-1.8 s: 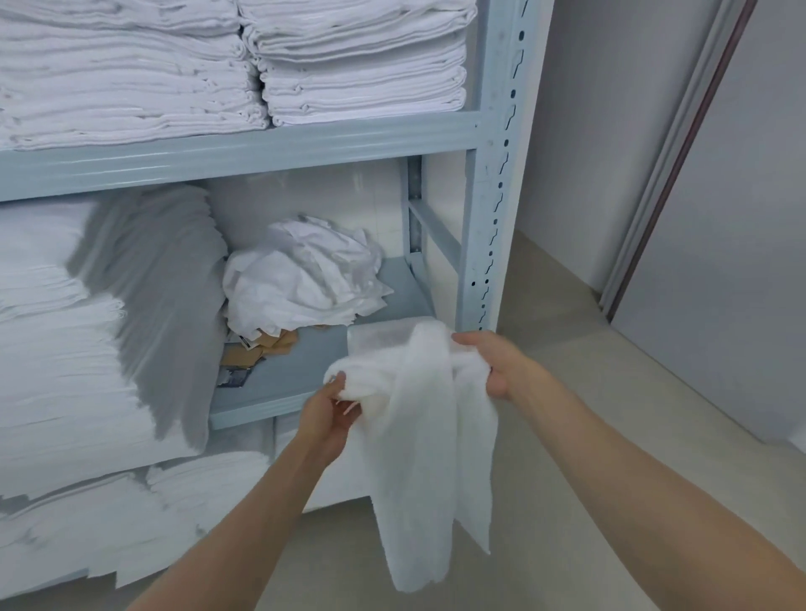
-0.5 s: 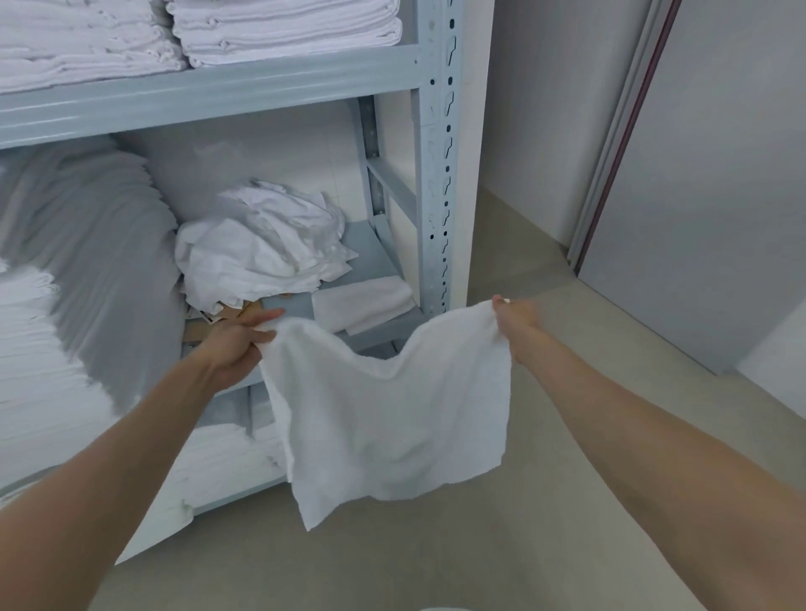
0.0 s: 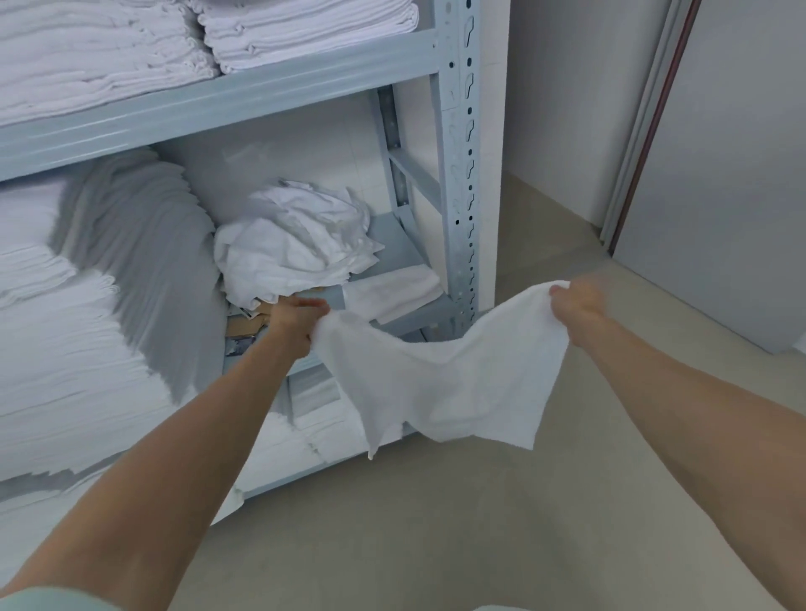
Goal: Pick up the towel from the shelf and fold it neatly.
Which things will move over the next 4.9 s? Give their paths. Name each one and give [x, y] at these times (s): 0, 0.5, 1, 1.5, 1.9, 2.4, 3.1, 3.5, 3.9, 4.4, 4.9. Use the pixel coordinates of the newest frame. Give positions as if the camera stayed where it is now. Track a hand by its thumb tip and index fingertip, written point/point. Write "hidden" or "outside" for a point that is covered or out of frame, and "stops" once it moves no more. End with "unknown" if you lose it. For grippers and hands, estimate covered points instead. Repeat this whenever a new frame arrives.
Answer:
white towel: [441, 384] [444, 398] [438, 391] [425, 371] [419, 361] [421, 404] [451, 390] [458, 381] [459, 406] [471, 403] [442, 379]
left hand: [330, 309]/[323, 305] [326, 327]/[343, 326] [330, 356]/[319, 350] [310, 332]/[298, 323] [301, 310]/[289, 317] [297, 338]/[290, 348] [406, 325]/[401, 336] [431, 316]/[431, 327] [468, 336]/[466, 329] [433, 323]/[439, 328] [384, 314]/[391, 318]
right hand: [556, 288]/[572, 289] [560, 294]/[557, 287] [541, 351]/[551, 334] [543, 319]/[555, 319] [535, 294]/[552, 310] [534, 310]/[541, 328] [441, 309]/[458, 320] [435, 317]/[444, 327] [452, 314]/[447, 316] [452, 349]/[469, 334] [491, 311]/[506, 306]

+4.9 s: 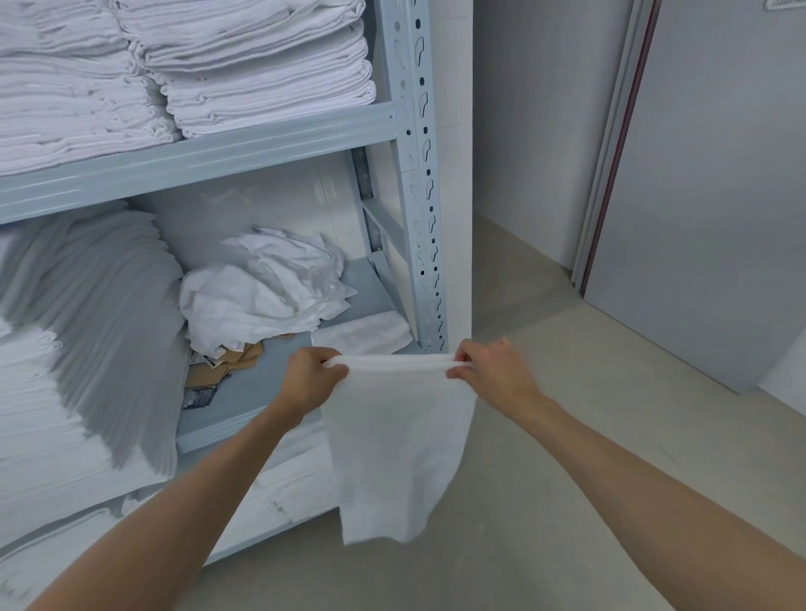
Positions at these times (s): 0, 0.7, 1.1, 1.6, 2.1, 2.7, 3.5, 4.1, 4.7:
white towel: [397, 441] [370, 441] [345, 422] [271, 496] [252, 464] [228, 495] [226, 513] [209, 518] [219, 501]
left hand: [338, 371]/[346, 376] [320, 355]/[320, 355] [323, 418]/[328, 415] [243, 391]/[256, 406] [179, 423]/[207, 425] [179, 433]/[183, 423] [169, 493]/[169, 478] [114, 453]/[173, 468] [157, 481]/[184, 473]
right hand: [446, 368]/[461, 363] [337, 360]/[376, 355] [296, 331]/[336, 335] [337, 445]/[323, 477] [307, 387]/[314, 401] [298, 422]/[297, 429] [283, 488]/[297, 474] [252, 455]/[250, 469] [269, 480]/[276, 465]

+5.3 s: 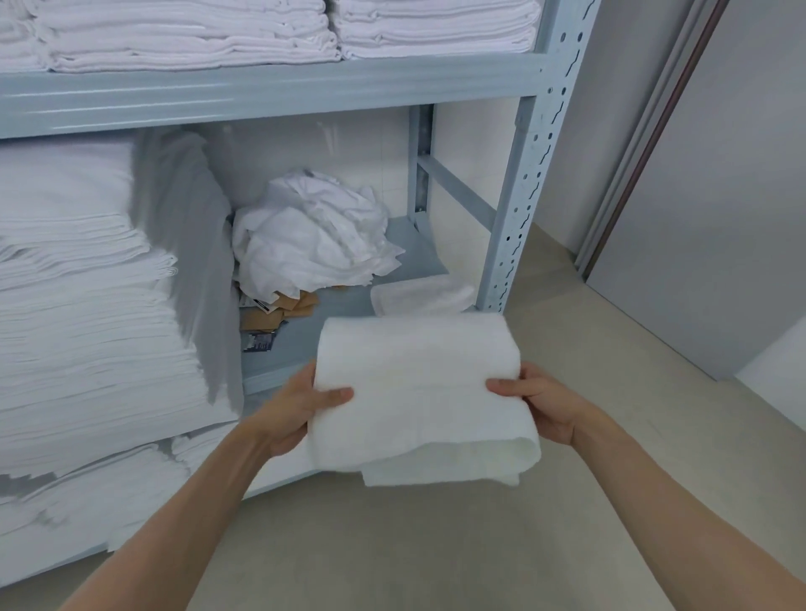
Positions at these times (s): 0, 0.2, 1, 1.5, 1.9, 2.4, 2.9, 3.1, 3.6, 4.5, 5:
white towel: [422, 393] [444, 382] [531, 326] [476, 326] [430, 264] [426, 288] [426, 281] [427, 283] [428, 289] [433, 281] [433, 281]
left hand: [357, 398]/[358, 365] [368, 347]/[372, 333] [436, 295]/[465, 310] [445, 319]/[432, 327] [391, 259]/[388, 264] [396, 287]/[380, 284] [404, 280]/[395, 259] [420, 281]/[408, 268] [422, 290]/[408, 273] [345, 243]/[348, 253] [298, 251]/[303, 255]
right hand: [483, 395]/[469, 377] [508, 365]/[494, 350] [608, 295]/[566, 306] [519, 315]/[511, 315] [463, 246]/[461, 245] [459, 278]/[467, 264] [446, 274]/[442, 257] [437, 276]/[436, 268] [437, 285]/[437, 267] [397, 250]/[393, 243] [346, 268]/[347, 262]

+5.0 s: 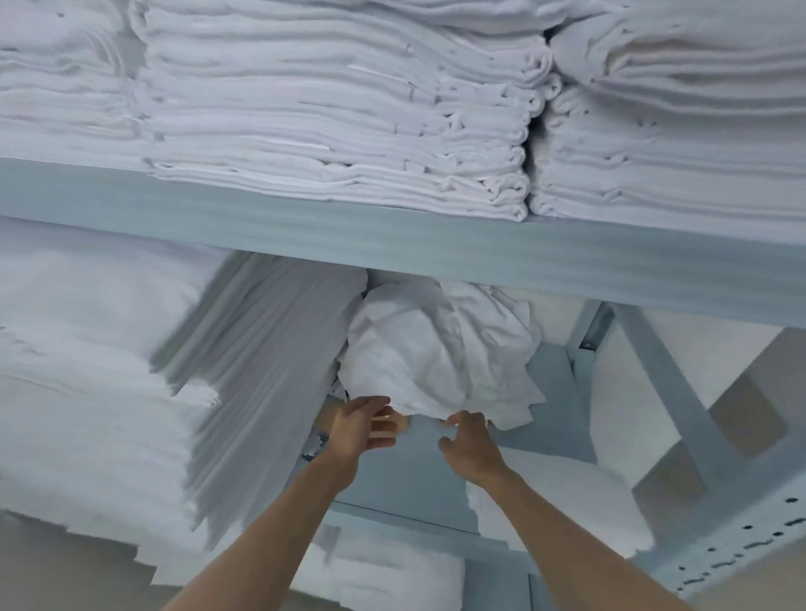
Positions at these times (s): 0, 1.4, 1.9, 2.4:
white towel: [413, 353] [389, 352] [438, 432] [442, 494]
right hand: [444, 439]/[450, 425] [339, 367]/[349, 386] [466, 422]/[431, 424] [522, 413]/[459, 405]

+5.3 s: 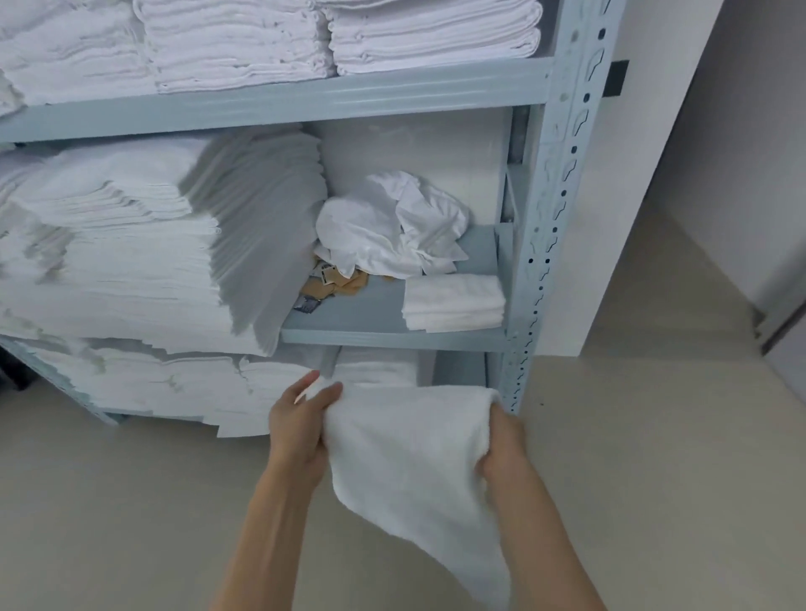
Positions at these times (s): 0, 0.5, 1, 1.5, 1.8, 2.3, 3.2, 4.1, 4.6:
white towel: [416, 466] [419, 438] [417, 425] [427, 456] [424, 462] [417, 446] [386, 427] [393, 446] [385, 415]
left hand: [344, 391]/[327, 375] [323, 360]/[329, 353] [282, 347]/[283, 340] [290, 348]/[286, 335] [304, 322]/[299, 311] [294, 317]/[294, 307] [241, 337]/[232, 333] [294, 374]/[287, 360] [281, 345]/[264, 352]
right hand: [473, 407]/[475, 414] [533, 372]/[542, 387] [576, 359]/[589, 359] [596, 398]/[604, 397] [551, 437]/[572, 438] [526, 430]/[510, 409] [581, 357]/[562, 350] [546, 419]/[539, 401] [530, 373]/[531, 372]

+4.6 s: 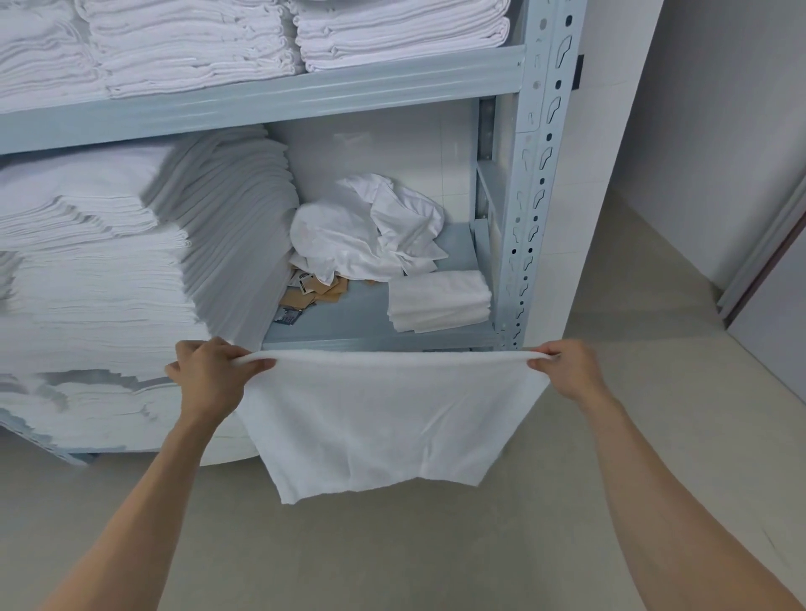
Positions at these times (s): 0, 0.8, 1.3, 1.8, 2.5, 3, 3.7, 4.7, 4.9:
white towel: [388, 420] [423, 452] [421, 443] [420, 431] [418, 457] [438, 398] [432, 446] [459, 413] [449, 454]
left hand: [272, 356]/[254, 366] [361, 373]/[348, 390] [392, 364]/[401, 389] [410, 359]/[422, 371] [378, 390]/[409, 379] [392, 373]/[411, 364] [400, 359]/[386, 339] [446, 380]/[452, 384] [436, 360]/[435, 378]
right hand: [529, 362]/[531, 361] [481, 362]/[479, 387] [404, 364]/[407, 389] [398, 371]/[412, 369] [463, 415]/[464, 398] [498, 363]/[500, 354] [412, 344]/[428, 350] [476, 292]/[489, 267] [490, 383]/[496, 398]

